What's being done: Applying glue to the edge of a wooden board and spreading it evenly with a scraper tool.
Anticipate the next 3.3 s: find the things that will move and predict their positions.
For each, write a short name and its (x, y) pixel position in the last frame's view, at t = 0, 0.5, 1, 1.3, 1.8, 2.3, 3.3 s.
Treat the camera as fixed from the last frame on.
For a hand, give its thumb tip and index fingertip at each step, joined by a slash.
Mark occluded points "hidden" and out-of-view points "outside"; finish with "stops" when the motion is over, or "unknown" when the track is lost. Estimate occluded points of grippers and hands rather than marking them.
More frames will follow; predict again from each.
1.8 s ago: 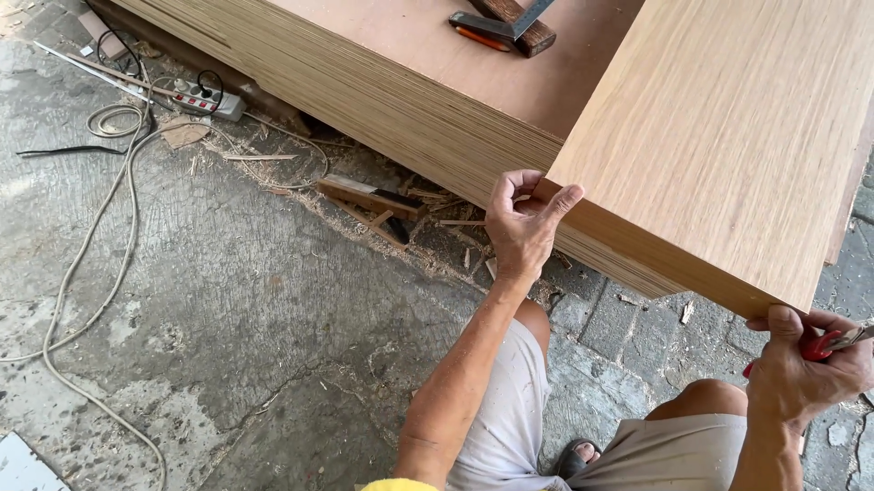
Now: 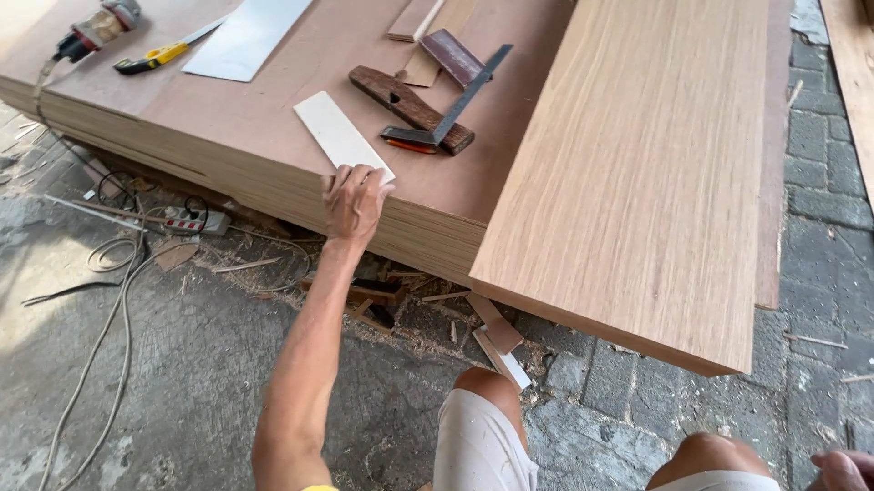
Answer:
long oak-veneered wooden board: (642, 170) (642, 170) (642, 170) (642, 170) (642, 170) (662, 80) (663, 45)
red utility knife: hidden (791, 277) (453, 148) (461, 157) (464, 150) (458, 180) (458, 180)
left hand: (390, 183)/(381, 175) (473, 215)/(479, 199) (435, 191)/(435, 186) (441, 187)/(439, 188) (424, 202)/(412, 209) (491, 327)/(501, 290) (568, 204)/(530, 156)

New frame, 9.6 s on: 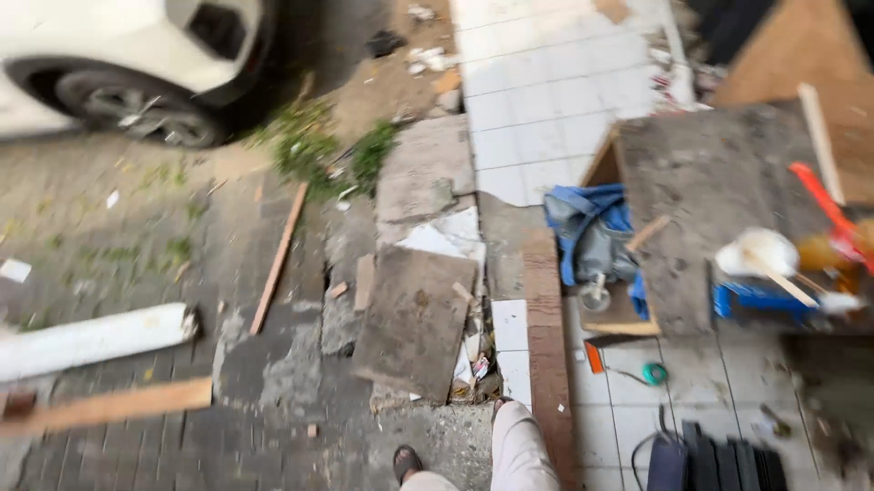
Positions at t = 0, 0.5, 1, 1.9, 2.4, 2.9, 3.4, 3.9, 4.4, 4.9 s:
glue bottle with red cap: (833, 250) hidden hidden outside outside outside outside outside outside outside

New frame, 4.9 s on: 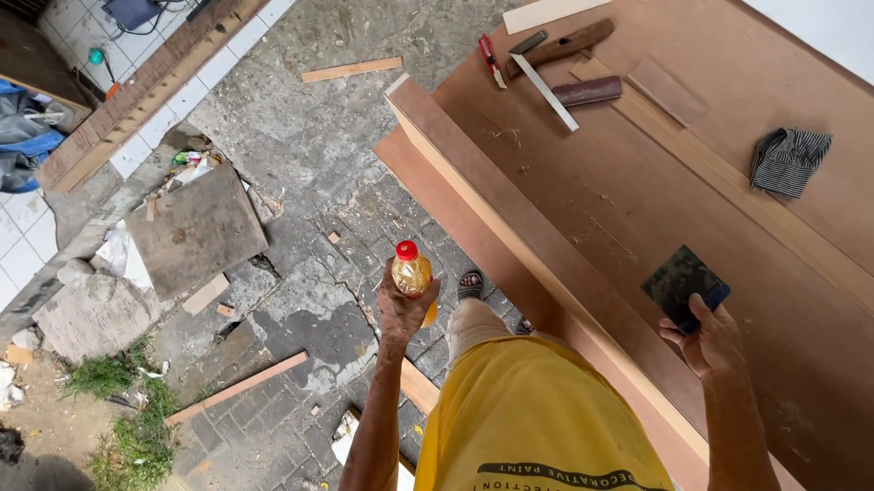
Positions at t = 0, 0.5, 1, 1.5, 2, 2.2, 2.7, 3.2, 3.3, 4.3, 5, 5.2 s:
glue bottle with red cap: (412, 276) (455, 304) (512, 298) (586, 262) (639, 232) (638, 238) (611, 228) (591, 214) (593, 213) (603, 199) (596, 190) (595, 189)
dark scraper with blue grip: (684, 288) (669, 278) (669, 278) (686, 288) (717, 296) (740, 305) (727, 291) (712, 286) (712, 284) (704, 263) (667, 265) (659, 266)
left hand: (438, 282)/(401, 256) (484, 316)/(456, 292) (534, 316)/(515, 289) (615, 276)/(604, 247) (649, 253)/(660, 221) (635, 257)/(657, 228) (606, 246)/(642, 232) (591, 225)/(622, 222) (593, 222)/(625, 219) (612, 206)/(635, 207) (602, 198)/(629, 195) (595, 198)/(628, 189)
right hand: (694, 293)/(689, 289) (676, 286)/(676, 278) (675, 284)/(674, 275) (695, 297)/(693, 287) (727, 308)/(732, 297) (747, 318)/(758, 305) (731, 302)/(736, 298) (713, 291)/(706, 294) (715, 291)/(710, 289) (707, 273)/(707, 267) (672, 279)/(679, 272) (663, 282)/(673, 274)

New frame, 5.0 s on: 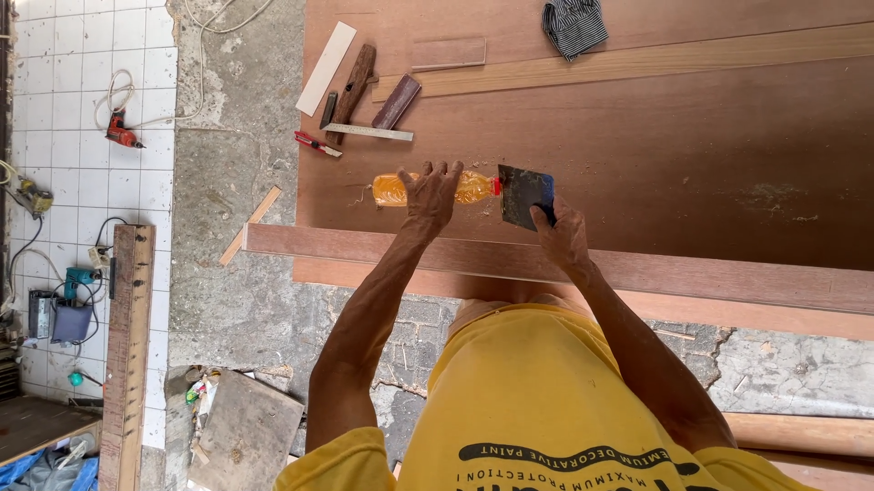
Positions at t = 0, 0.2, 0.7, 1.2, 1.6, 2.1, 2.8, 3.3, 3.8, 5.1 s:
glue bottle with red cap: (433, 188) (433, 187) (449, 181) (462, 199) (478, 217) (486, 216) (486, 216) (485, 215) (483, 216) (472, 216)
dark scraper with blue grip: (526, 196) (525, 200) (529, 196) (699, 178) (686, 254) (657, 266) (659, 268) (667, 259) (683, 218) (579, 247)
left hand: (442, 189)/(457, 170) (440, 193)/(455, 166) (459, 198)/(461, 167) (475, 208)/(466, 183) (488, 220)/(477, 198) (496, 224)/(486, 201) (501, 220)/(484, 200) (499, 220)/(483, 200) (493, 223)/(480, 201) (491, 216)/(468, 198)
right hand: (537, 205)/(541, 193) (536, 211)/(542, 195) (542, 208)/(540, 203) (711, 209)/(714, 161) (716, 256)/(709, 243) (674, 259)/(675, 257) (657, 283)/(671, 249) (664, 275)/(689, 245) (683, 235)/(712, 205) (587, 262)/(604, 227)

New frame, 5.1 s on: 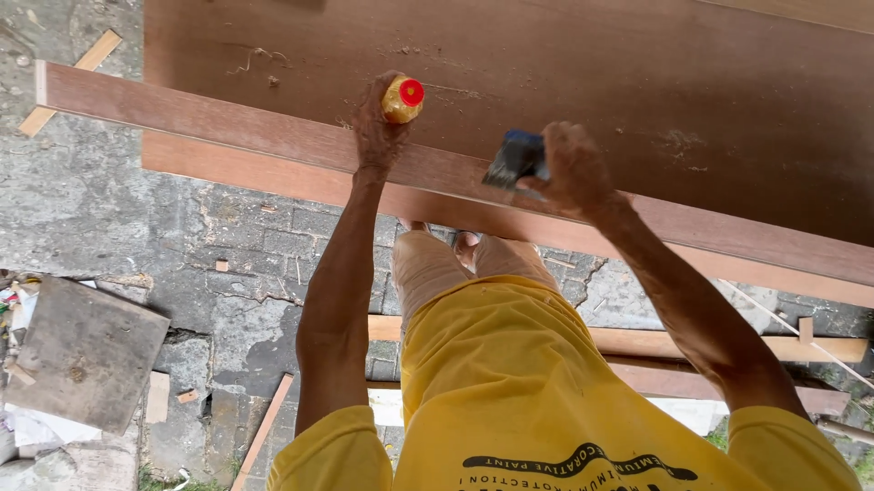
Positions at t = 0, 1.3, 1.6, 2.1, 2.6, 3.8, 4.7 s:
glue bottle with red cap: (400, 101) (341, 87) (341, 86) (335, 86) (327, 85) (311, 81) (309, 81)
dark scraper with blue grip: (516, 161) (455, 165) (472, 118) (418, 157) (440, 100) (475, 88) (504, 166)
left hand: (424, 106)/(398, 74) (370, 89)/(337, 60) (369, 89)/(335, 60) (368, 91)/(328, 59) (360, 87)/(322, 59) (343, 81)/(304, 54) (339, 77)/(306, 54)
right hand: (521, 179)/(547, 141) (454, 184)/(480, 147) (477, 141)/(498, 104) (421, 177)/(438, 137) (442, 126)/(467, 87) (476, 99)/(496, 80) (498, 171)/(523, 156)

